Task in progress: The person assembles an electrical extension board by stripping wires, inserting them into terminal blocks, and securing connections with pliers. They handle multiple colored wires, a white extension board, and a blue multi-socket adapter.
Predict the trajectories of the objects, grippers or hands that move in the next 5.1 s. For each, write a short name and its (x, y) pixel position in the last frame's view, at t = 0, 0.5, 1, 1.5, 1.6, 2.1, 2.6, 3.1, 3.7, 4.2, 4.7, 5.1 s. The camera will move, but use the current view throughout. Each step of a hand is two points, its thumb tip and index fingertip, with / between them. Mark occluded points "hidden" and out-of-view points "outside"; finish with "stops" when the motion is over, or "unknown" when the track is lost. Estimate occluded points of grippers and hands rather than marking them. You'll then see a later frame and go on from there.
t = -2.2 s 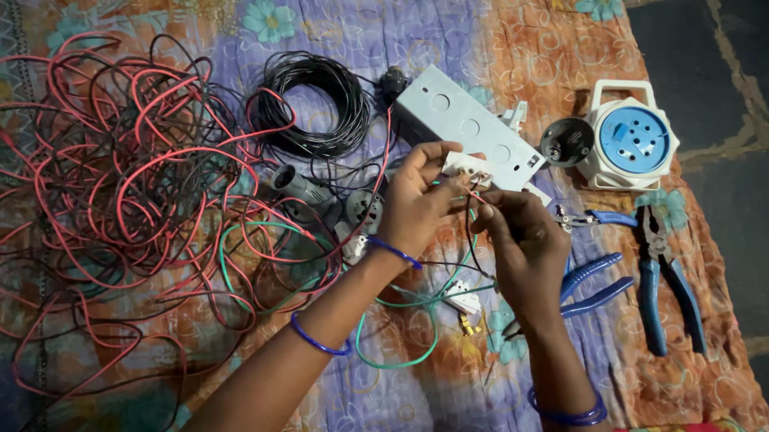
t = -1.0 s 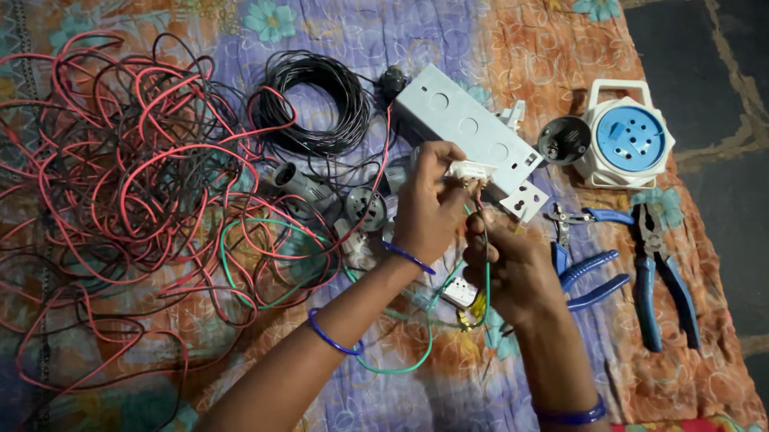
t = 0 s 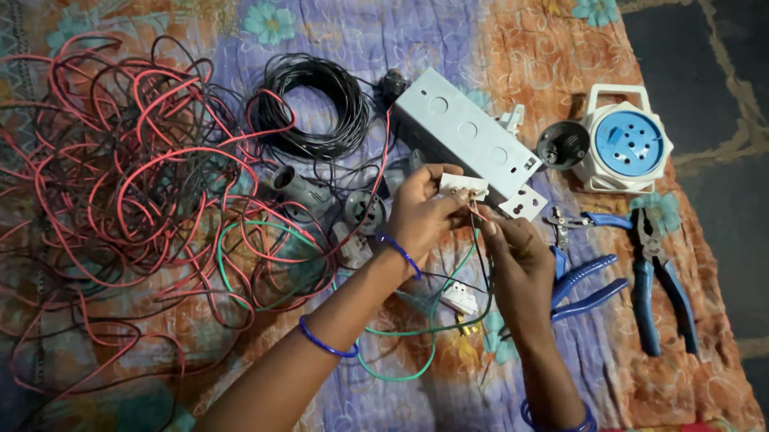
small white switch: (464, 187) (463, 190) (467, 184) (464, 183) (473, 185) (473, 190) (479, 194) (439, 166) (473, 187) stops
yellow screwdriver: (485, 297) (488, 292) (492, 286) (495, 288) (495, 289) (478, 306) hidden hidden (555, 230) (550, 223) (569, 221) (539, 210)
short black wire: (483, 266) (479, 267) (467, 267) (480, 296) (478, 302) (469, 343) (481, 311) (459, 246) (469, 254) (473, 256) (467, 256) (475, 256)
left hand: (462, 192)/(458, 172) (467, 199)/(461, 178) (469, 194)/(463, 172) (459, 196)/(458, 173) (473, 190)/(470, 168) (478, 200)/(464, 176) (469, 203)/(476, 178) (438, 174)/(441, 150) (468, 187)/(476, 174) (473, 193)/(485, 183) (464, 190)/(472, 177) (468, 195)/(479, 183)
right hand: (484, 224)/(479, 209) (486, 243)/(488, 239) (473, 215)/(467, 218) (481, 227)/(477, 222) (498, 212)/(482, 219) (500, 216)/(487, 225) (481, 224)/(486, 219) (531, 249)/(552, 227) (525, 212)/(524, 195) (524, 203)/(521, 191) (522, 192)/(531, 192) (514, 192)/(516, 188)

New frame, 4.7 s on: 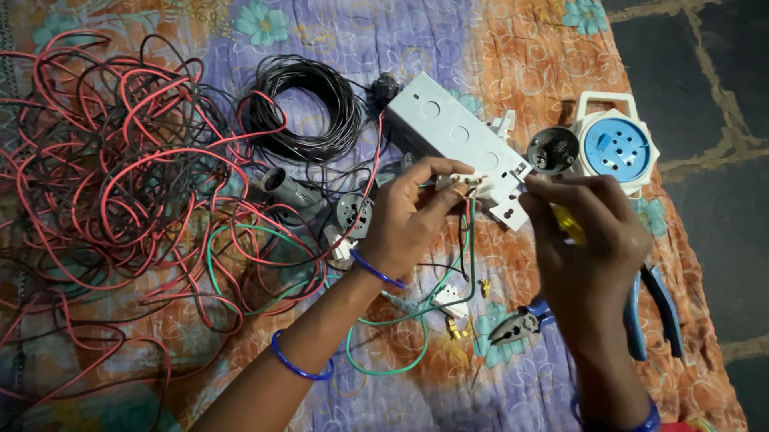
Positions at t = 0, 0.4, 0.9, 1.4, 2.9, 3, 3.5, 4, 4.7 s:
small white switch: (466, 185) (466, 188) (464, 190) (466, 191) (464, 190) (464, 184) (461, 166) (468, 174) (439, 163)
yellow screwdriver: (565, 221) (536, 209) (556, 191) (577, 172) (568, 174) (569, 165) hidden hidden (568, 259)
short black wire: (463, 254) (470, 255) (462, 255) (464, 257) (464, 256) (466, 257) (461, 265) (464, 260) (480, 275)
left hand: (460, 189)/(468, 176) (464, 193)/(476, 181) (457, 193)/(469, 182) (466, 196)/(476, 181) (459, 195)/(467, 178) (456, 193)/(466, 176) (454, 178)/(456, 159) (462, 172)/(468, 154) (438, 164)/(442, 149)
right hand: (518, 191)/(527, 191) (510, 191)/(513, 187) (500, 200)/(493, 171) (503, 187)/(499, 180) (498, 184)/(496, 174) (501, 169)/(504, 161) (473, 224)/(479, 198) (482, 228)/(485, 209) (517, 240)/(513, 233)

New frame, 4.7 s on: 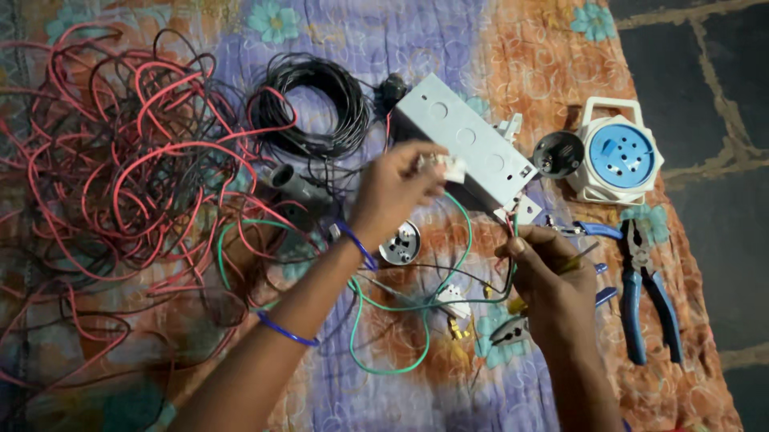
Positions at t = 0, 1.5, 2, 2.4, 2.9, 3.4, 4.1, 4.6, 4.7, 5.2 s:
small white switch: (442, 167) (473, 158) stops
yellow screwdriver: (568, 264) (554, 273) (556, 256) (558, 238) (549, 250) (550, 257) (541, 251) (561, 256) (556, 255) (536, 262)
short black wire: (481, 278) (478, 265) (472, 270) (477, 267) (481, 270) (478, 267) (484, 266) (482, 256) (481, 254) (469, 311)
left hand: (441, 168)/(446, 153) (485, 220)/(490, 216) (477, 218)/(481, 205) (479, 225)/(478, 205) (483, 225)/(489, 217) (454, 210)/(455, 203) (482, 220)/(493, 218) (482, 216)/(488, 209) (483, 219)/(490, 208) (490, 213)/(495, 204)
right hand: (519, 245)/(514, 238) (515, 252)/(507, 247) (505, 221)/(515, 206) (504, 227)/(500, 218) (515, 239)/(498, 241) (509, 239)/(499, 237) (503, 236)/(491, 237) (499, 239)/(500, 235) (503, 235)/(499, 235) (502, 236)/(485, 238)

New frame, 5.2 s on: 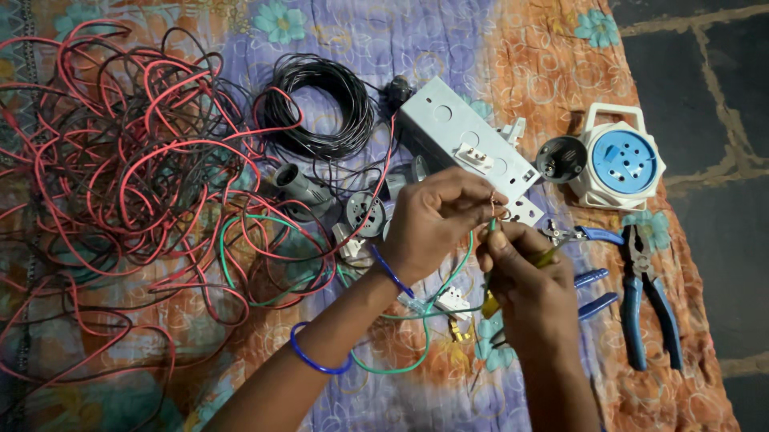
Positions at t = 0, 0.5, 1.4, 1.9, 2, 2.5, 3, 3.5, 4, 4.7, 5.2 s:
yellow screwdriver: (537, 262) (540, 264) (565, 245) (580, 235) (574, 228) (609, 250) (540, 262) hidden hidden hidden hidden
green wire: (425, 312) (426, 312) (426, 311) (422, 312) (424, 311) (424, 310) (424, 311) (427, 312) (428, 307) (438, 305) (436, 291)
short black wire: (469, 310) (478, 299) (497, 261) (501, 247) (502, 245) (506, 230) (478, 322) (486, 274) (492, 264) (481, 241) (479, 184)
left hand: (491, 212)/(496, 203) (474, 229)/(492, 206) (481, 216)/(492, 223) (466, 241)/(488, 231) (467, 239)/(486, 227) (475, 219)/(474, 224) (483, 193)/(487, 198) (479, 192)/(471, 182) (481, 187)/(478, 186) (462, 183)/(466, 205) (453, 173)/(450, 177)
right hand: (502, 235)/(486, 237) (480, 239)/(478, 233) (511, 225)/(516, 222) (529, 200)/(525, 203) (519, 223)/(513, 231) (525, 235)/(524, 226) (480, 240)/(475, 235) (497, 209)/(503, 196) (502, 194)/(502, 186) (492, 200)/(494, 188) (484, 166)/(478, 162)

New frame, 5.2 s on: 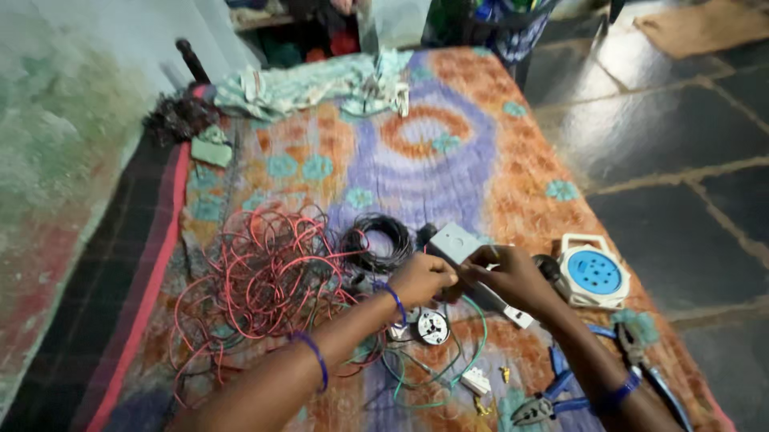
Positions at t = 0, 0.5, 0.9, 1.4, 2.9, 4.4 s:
green wire: (451, 379) (448, 345) (439, 329) (447, 322) (448, 319) (456, 321)
short black wire: (471, 283) (477, 262) (473, 266) (471, 268) hidden hidden
left hand: (453, 277)/(453, 282) (448, 229)/(446, 232) (452, 234)/(454, 236) (453, 231)/(453, 230) (470, 228)/(470, 225) (475, 248)/(471, 254)
right hand: (465, 265)/(465, 265) (463, 229)/(460, 231) (461, 228)/(459, 226) (462, 230)/(463, 234) (501, 241)/(491, 235) (487, 248)/(484, 250)

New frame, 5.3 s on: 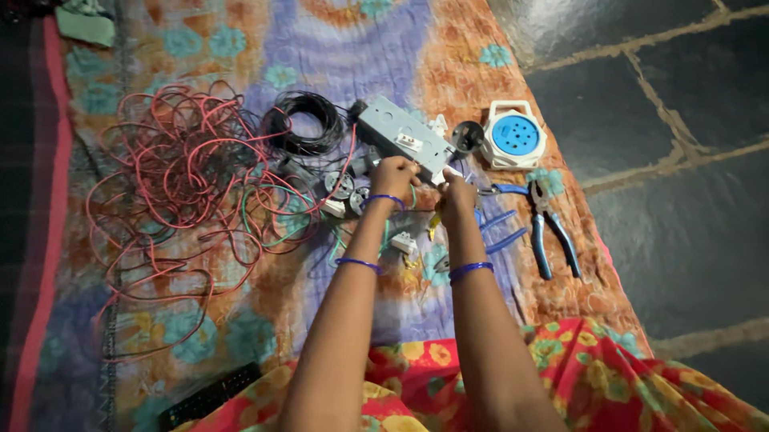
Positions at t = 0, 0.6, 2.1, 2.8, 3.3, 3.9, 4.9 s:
yellow screwdriver: (436, 217) (420, 219) stops
small blue-handled wire cutters: (496, 191) (478, 201) (423, 156) (416, 154) (417, 154) (434, 146) (418, 145)
green wire: (408, 206) (398, 217) (373, 243) stops
short black wire: (423, 210) (425, 209) (403, 215) stops
left hand: (414, 171)/(414, 174) (414, 165)/(415, 165) (394, 129)/(397, 126) (392, 130)/(394, 126) (390, 120)/(392, 113) (354, 103)/(359, 100) (387, 127)/(390, 119)
right hand: (444, 170)/(441, 176) (484, 195)/(487, 187) (411, 190)/(438, 145) (408, 186)/(431, 145) (444, 152)/(413, 169) (428, 167)/(434, 140) (418, 172)/(433, 139)

